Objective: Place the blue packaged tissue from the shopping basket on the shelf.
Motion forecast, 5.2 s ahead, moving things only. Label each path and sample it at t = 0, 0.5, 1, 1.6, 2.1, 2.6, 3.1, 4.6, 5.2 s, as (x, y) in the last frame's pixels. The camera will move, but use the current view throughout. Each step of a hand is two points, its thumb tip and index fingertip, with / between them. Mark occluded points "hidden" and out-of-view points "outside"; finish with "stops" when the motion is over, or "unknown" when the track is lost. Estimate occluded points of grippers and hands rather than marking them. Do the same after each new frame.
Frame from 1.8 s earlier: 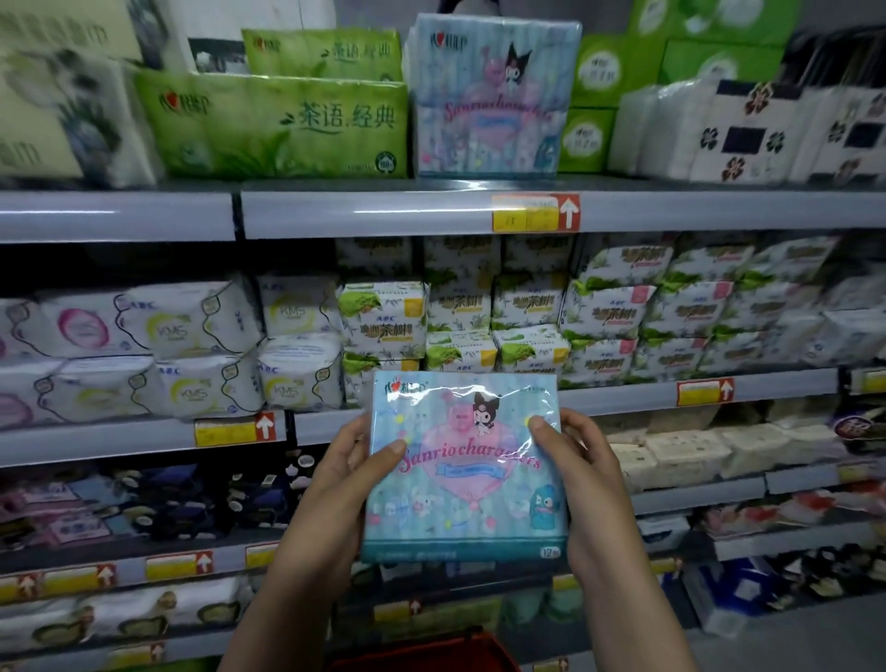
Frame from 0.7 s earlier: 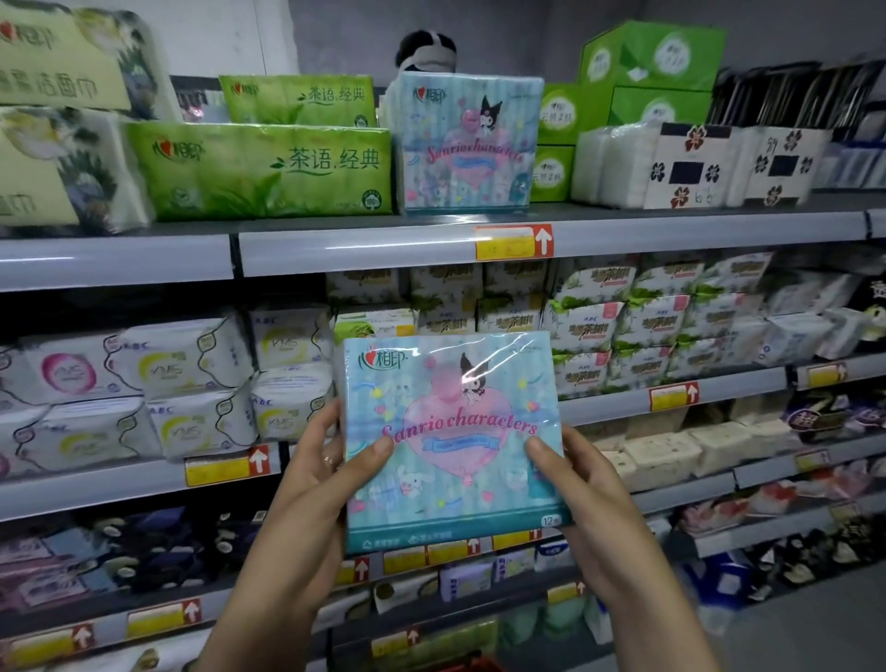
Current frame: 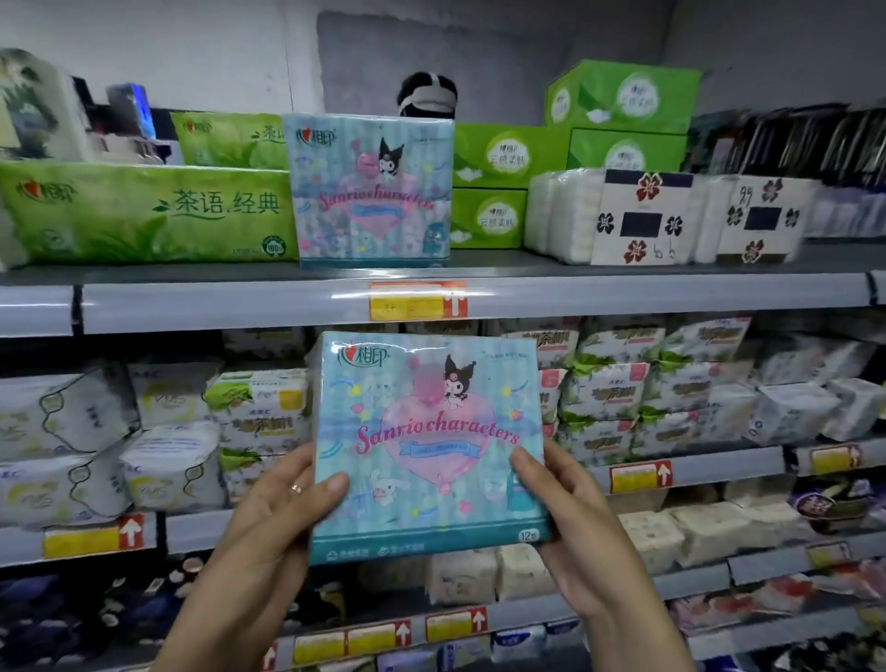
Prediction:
blue Sanrio tissue pack: (429, 446) (423, 406) (390, 380) (379, 295) (374, 208) (383, 166) (380, 167) (380, 173) (375, 183)
left hand: (349, 527)/(365, 443) (353, 473)/(367, 402) (315, 474)/(338, 401) (297, 358)/(314, 308) (298, 256)/(296, 232) (310, 212)/(310, 194) (316, 204)/(313, 188) (328, 211)/(334, 208) (319, 224)/(296, 186)
right hand: (515, 473)/(494, 433) (511, 453)/(490, 400) (468, 427)/(469, 371) (462, 351)/(456, 321) (455, 263)/(442, 246) (446, 204)/(450, 188) (438, 199)/(440, 188) (427, 208)/(442, 204) (419, 218)/(437, 216)

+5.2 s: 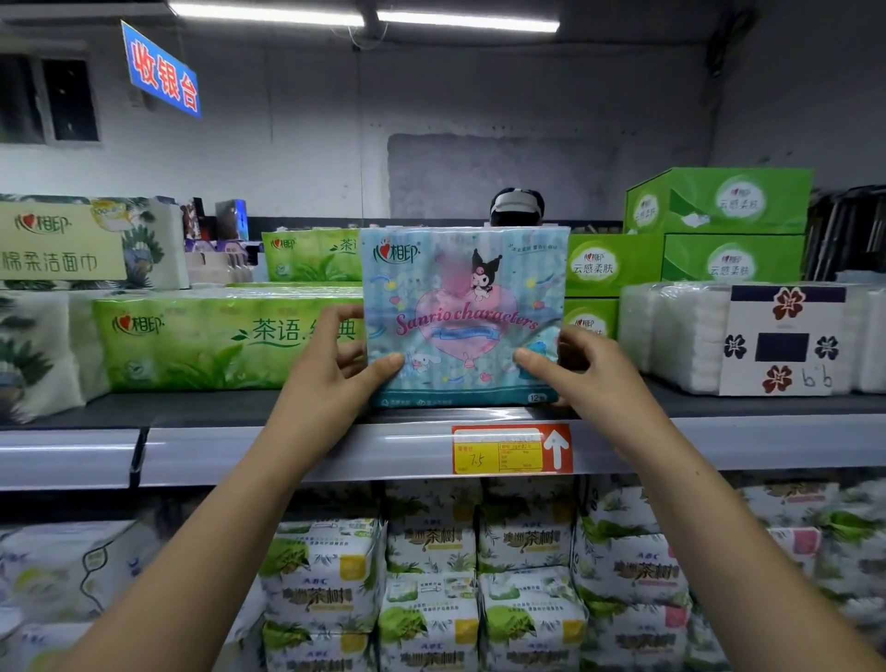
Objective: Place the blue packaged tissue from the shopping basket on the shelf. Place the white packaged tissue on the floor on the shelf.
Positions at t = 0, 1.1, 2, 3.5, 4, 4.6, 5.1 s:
left hand: (399, 358)/(377, 318) (404, 364)/(381, 339) (391, 366)/(380, 332) (333, 448)/(315, 394) (330, 534)/(323, 487) outside/(282, 632) outside
right hand: (512, 349)/(527, 340) (508, 360)/(525, 361) (518, 364)/(544, 374) (594, 429)/(593, 391) (641, 495)/(618, 442) (596, 607)/(574, 564) outside

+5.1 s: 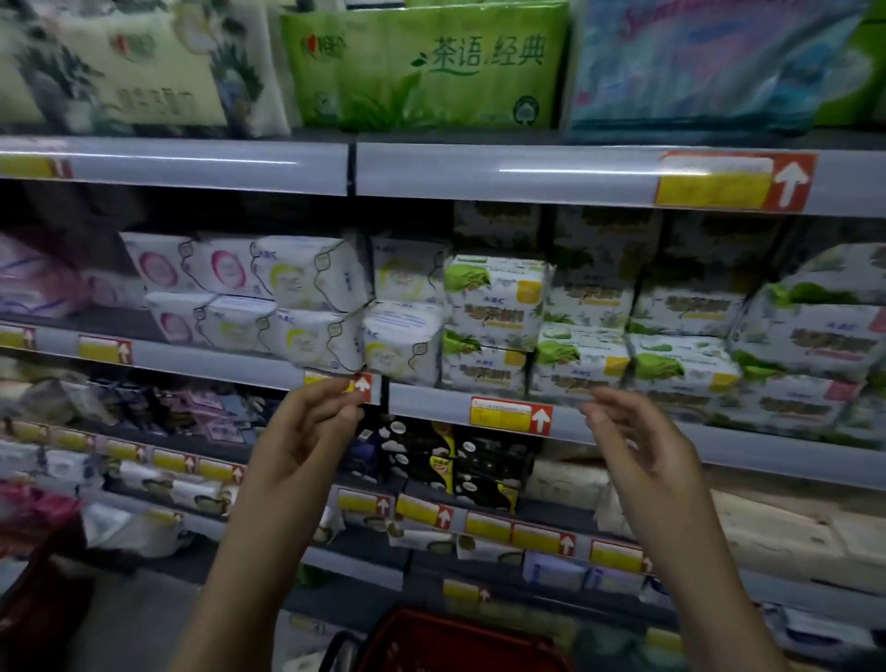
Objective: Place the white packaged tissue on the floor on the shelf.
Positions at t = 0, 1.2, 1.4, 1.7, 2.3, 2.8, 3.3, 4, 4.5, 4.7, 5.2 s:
white leaf-patterned tissue pack: hidden (257, 647) (257, 647) (257, 647) (283, 665) (298, 668) outside (220, 625) (162, 611) (137, 614) (62, 585)
left hand: (351, 413)/(360, 381) (114, 493)/(134, 478) (174, 532)/(177, 521) (226, 606)/(226, 597) outside/(241, 666) outside outside (188, 635)/(202, 631) (134, 636)/(156, 629) (96, 638)/(131, 632) (40, 618)/(72, 589)
right hand: (590, 406)/(581, 385) (257, 501)/(272, 481) (273, 539)/(284, 525) (296, 609)/(311, 595) outside/(307, 646) outside/(323, 636) outside/(314, 654) (249, 657)/(261, 602) (187, 618)/(245, 550) (170, 625)/(228, 580) (120, 602)/(208, 548)

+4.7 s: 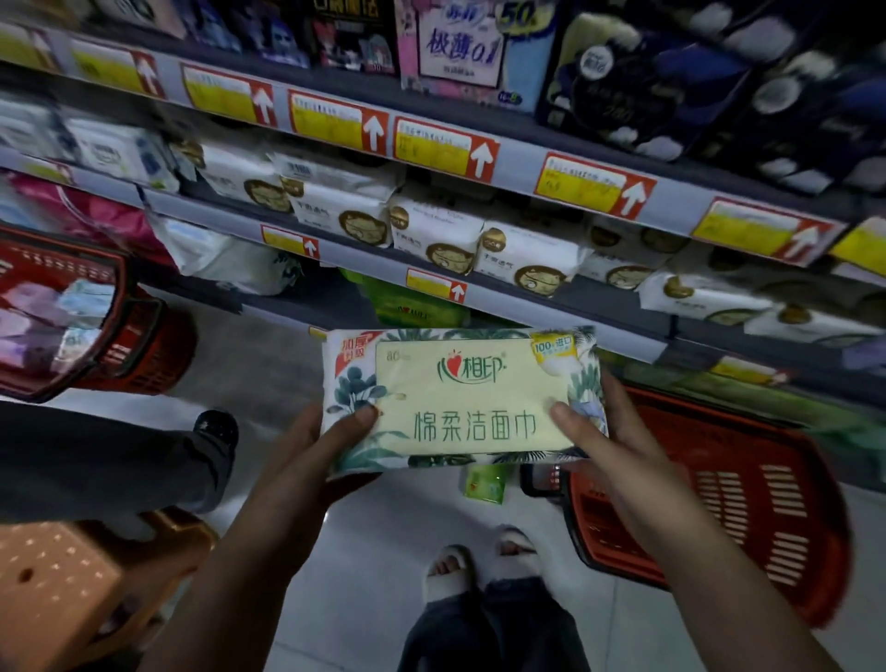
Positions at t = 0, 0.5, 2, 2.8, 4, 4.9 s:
white leaf-patterned tissue pack: (464, 398) (731, 385) hidden hidden hidden hidden
left hand: (383, 427)/(379, 402) (440, 460)/(412, 355) unknown
right hand: (555, 425)/(561, 345) outside/(833, 278) unknown

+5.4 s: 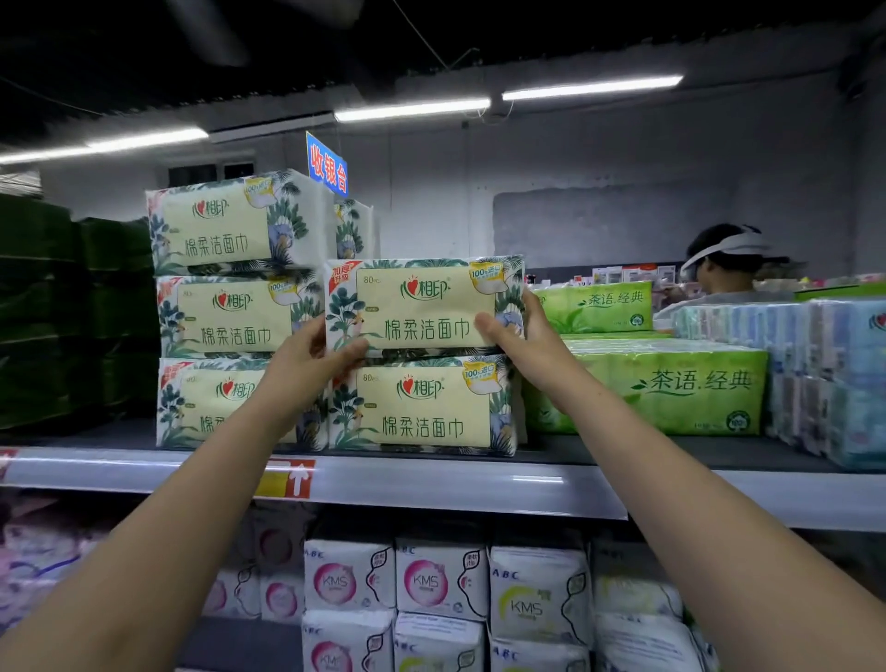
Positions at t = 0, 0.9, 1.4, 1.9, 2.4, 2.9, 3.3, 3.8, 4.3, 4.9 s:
left hand: (367, 337)/(361, 334) (357, 351)/(343, 315) (358, 359)/(341, 327) (373, 361)/(334, 327) (369, 355)/(332, 326) (323, 393)/(300, 371) (265, 475)/(260, 447) (299, 571)/(285, 526) (361, 669)/(360, 630) outside
right hand: (469, 305)/(509, 279) (474, 312)/(514, 289) (470, 312)/(508, 288) (481, 330)/(525, 295) (521, 367)/(543, 317) (522, 382)/(529, 345) (556, 448)/(565, 397) (705, 509)/(672, 478) outside/(712, 618) outside/(721, 668)

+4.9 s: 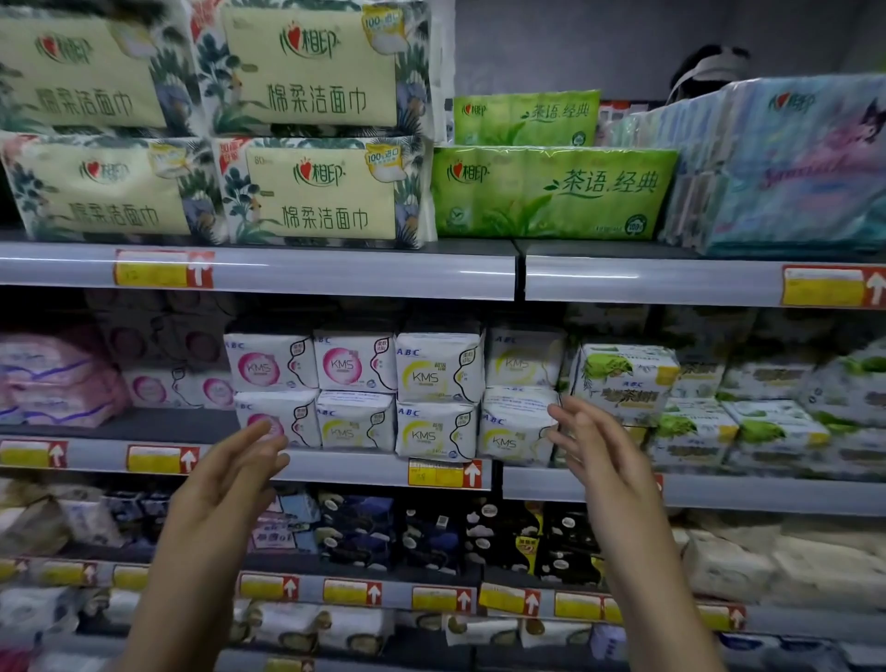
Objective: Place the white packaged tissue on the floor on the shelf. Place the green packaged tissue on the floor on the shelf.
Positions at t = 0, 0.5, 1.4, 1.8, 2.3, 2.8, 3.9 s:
left hand: (270, 439)/(283, 419) (293, 479)/(307, 454) (52, 512)/(73, 493) (64, 559)/(78, 540) (175, 562)/(205, 536) (274, 613)/(283, 601) outside
right hand: (584, 421)/(555, 392) (586, 448)/(559, 431) (355, 522)/(358, 486) (325, 577)/(343, 533) (388, 580)/(395, 553) (393, 634)/(394, 612) outside

